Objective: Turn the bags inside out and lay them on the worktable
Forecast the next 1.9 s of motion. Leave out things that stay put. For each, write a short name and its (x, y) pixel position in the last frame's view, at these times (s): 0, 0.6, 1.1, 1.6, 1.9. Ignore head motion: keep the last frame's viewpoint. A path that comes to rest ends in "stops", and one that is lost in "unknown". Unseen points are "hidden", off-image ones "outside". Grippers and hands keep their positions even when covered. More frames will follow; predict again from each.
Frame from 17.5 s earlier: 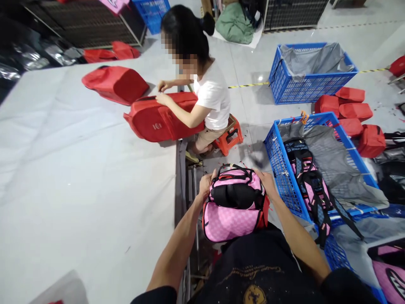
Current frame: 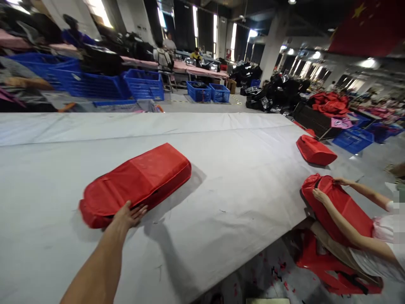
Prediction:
red inside-out backpack: hidden (173, 239) outside (268, 286) outside

